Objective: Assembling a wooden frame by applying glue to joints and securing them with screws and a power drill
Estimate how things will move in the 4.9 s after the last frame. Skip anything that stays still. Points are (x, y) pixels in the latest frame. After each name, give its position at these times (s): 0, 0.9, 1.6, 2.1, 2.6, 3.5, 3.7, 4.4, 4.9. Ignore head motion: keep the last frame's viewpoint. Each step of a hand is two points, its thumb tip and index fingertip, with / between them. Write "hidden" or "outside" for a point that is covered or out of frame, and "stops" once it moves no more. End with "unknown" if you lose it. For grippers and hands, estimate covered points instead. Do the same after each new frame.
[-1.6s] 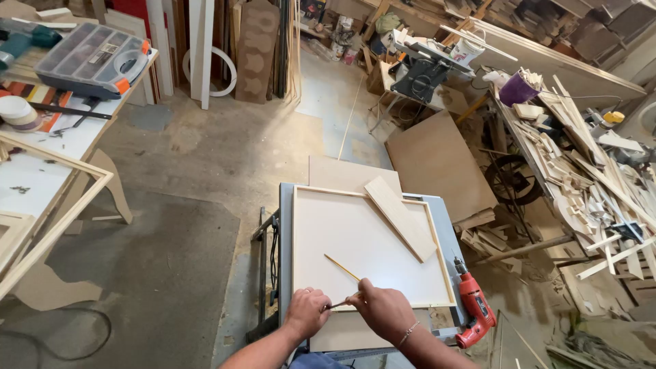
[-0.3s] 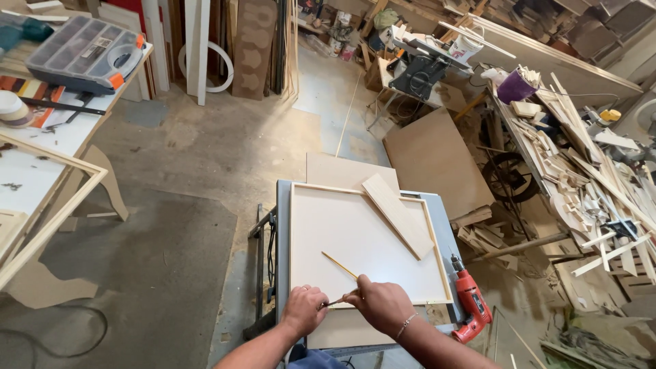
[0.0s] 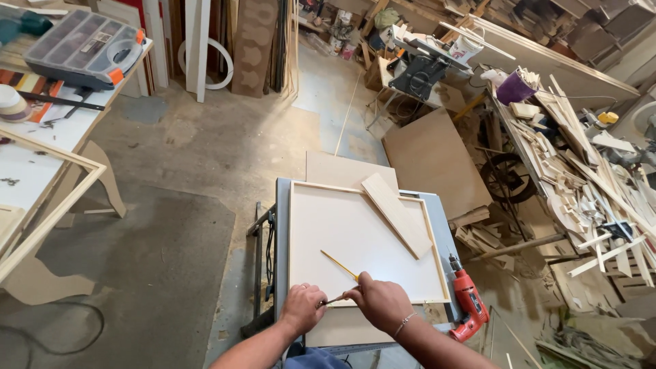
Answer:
right hand: (344, 293)/(365, 292) (342, 295)/(363, 289) (353, 290)/(361, 292) (353, 298)/(363, 294) (364, 305)/(353, 285) (363, 304)/(354, 294) (356, 293)/(364, 291) (358, 302)/(359, 294) (354, 297)/(363, 295)

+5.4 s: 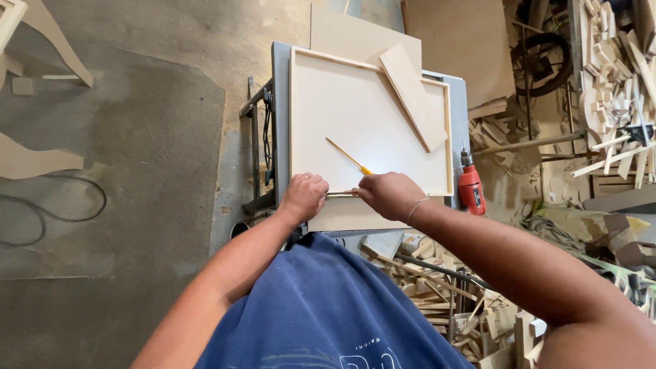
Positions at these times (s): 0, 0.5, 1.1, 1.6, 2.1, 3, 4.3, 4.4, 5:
screwdriver with amber-brown handle: (353, 193) (351, 193) (353, 195) (357, 193) (361, 186) (397, 155) hidden hidden hidden
left hand: (323, 198)/(323, 192) (324, 198)/(322, 194) (325, 196)/(324, 192) (326, 194)/(324, 192) (324, 199)/(327, 190) (333, 215)/(337, 202) outside outside outside
right hand: (359, 193)/(362, 189) (369, 189)/(362, 193) (375, 198)/(363, 197) (366, 198)/(358, 180) (368, 183)/(370, 179) (404, 166)/(403, 167) (162, 88)/(170, 68) (88, 37)/(97, 17) outside

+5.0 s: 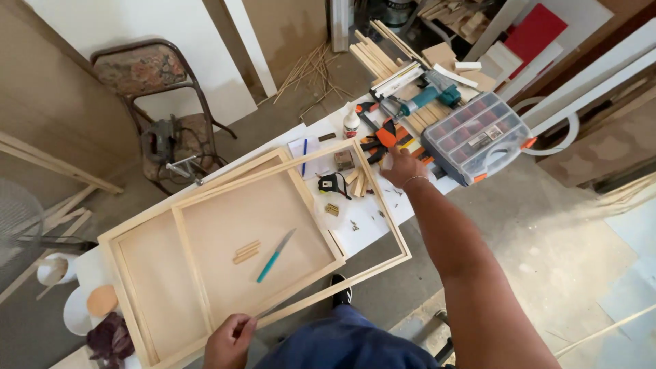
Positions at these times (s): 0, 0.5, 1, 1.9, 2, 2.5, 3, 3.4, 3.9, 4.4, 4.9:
small jar of yellowish wood filler: (387, 164) (292, 247) (204, 302) (268, 292) (263, 283) (237, 293) (211, 303) (193, 318) (233, 351) outside outside
white jar lid: (343, 209) (305, 230) (241, 293) (287, 317) (320, 303) (369, 230) stops
knife with teal handle: (275, 256) (275, 256) (275, 256) (275, 256) (275, 256) (275, 256) (275, 256) (271, 274) outside outside outside
left hand: (254, 321)/(253, 324) (295, 294)/(269, 256) (203, 301)/(217, 283) (269, 267)/(281, 285) (261, 257)/(276, 275) (225, 273)/(242, 283) (195, 290)/(214, 292) (181, 299)/(201, 305) (228, 316)/(258, 334) outside outside
right hand: (379, 171)/(390, 148) (297, 235)/(303, 239) (225, 295)/(244, 285) (279, 336)/(269, 316) (308, 311)/(315, 289) (359, 240)/(375, 233) (256, 264)/(275, 251) (268, 264)/(282, 254) outside outside outside

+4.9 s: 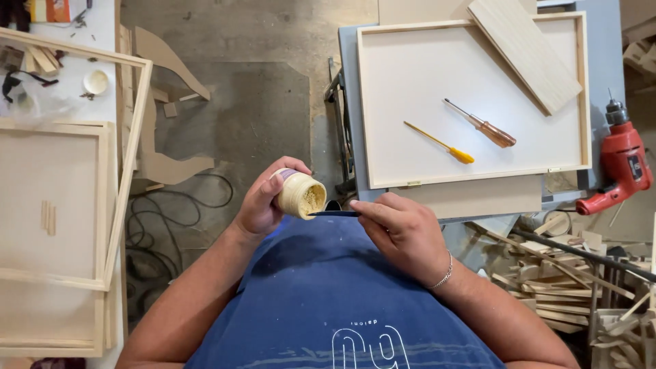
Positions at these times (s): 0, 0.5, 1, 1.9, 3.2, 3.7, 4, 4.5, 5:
small jar of yellowish wood filler: (299, 195) (325, 202) (320, 209) stops
knife with teal handle: (340, 213) (402, 229) (419, 221) (442, 191) stops
left hand: (278, 173)/(307, 170) (313, 180)/(335, 179) (306, 188)/(328, 193) stops
right hand: (364, 217)/(355, 208) (385, 232)/(375, 231) (413, 235)/(404, 233) (440, 211)/(439, 195) stops

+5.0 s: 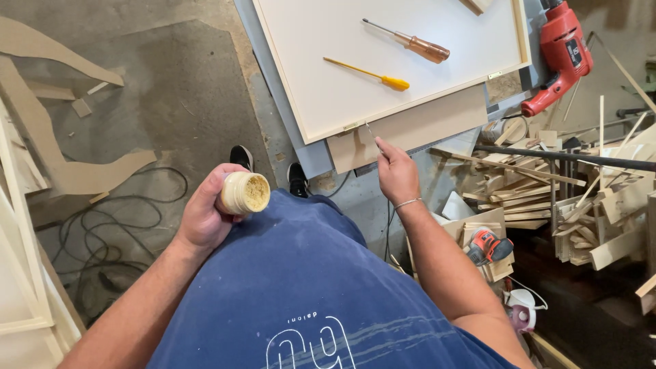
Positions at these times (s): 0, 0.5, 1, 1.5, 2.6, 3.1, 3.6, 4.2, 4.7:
small jar of yellowish wood filler: (244, 193) (245, 193) (242, 192) (242, 193) (247, 191) (242, 188) (256, 188) (261, 188) (253, 188)
knife with teal handle: (373, 135) (372, 134) (371, 134) (377, 135) (373, 123) (368, 143) (291, 196) (290, 195) (364, 144)
left hand: (218, 175)/(247, 172) (220, 172)/(249, 172) (218, 173)/(246, 173) (217, 175)/(246, 173) (222, 172)/(253, 170) (218, 169)/(246, 168) (230, 168)/(260, 169) (237, 170)/(264, 170) (229, 169)/(257, 167)
right hand: (381, 156)/(377, 138) (378, 157)/(376, 138) (383, 155)/(376, 140) (384, 153)/(380, 136) (389, 125)/(386, 130) (378, 156)/(364, 136) (314, 192)/(302, 193) (309, 194)/(297, 193) (371, 154)/(363, 138)

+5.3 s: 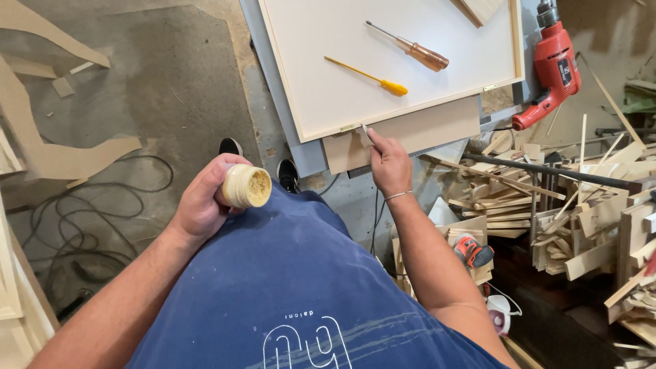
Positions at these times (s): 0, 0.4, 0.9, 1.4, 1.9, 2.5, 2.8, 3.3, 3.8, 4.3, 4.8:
left hand: (223, 164)/(252, 165) (222, 164)/(252, 165) (216, 167)/(246, 166) (219, 164)/(247, 164) (214, 166)/(244, 165) (213, 167)/(243, 166) (211, 168)/(242, 167) (210, 168)/(240, 166) (209, 170)/(239, 168) (218, 167)/(246, 167) (215, 166)/(243, 166)

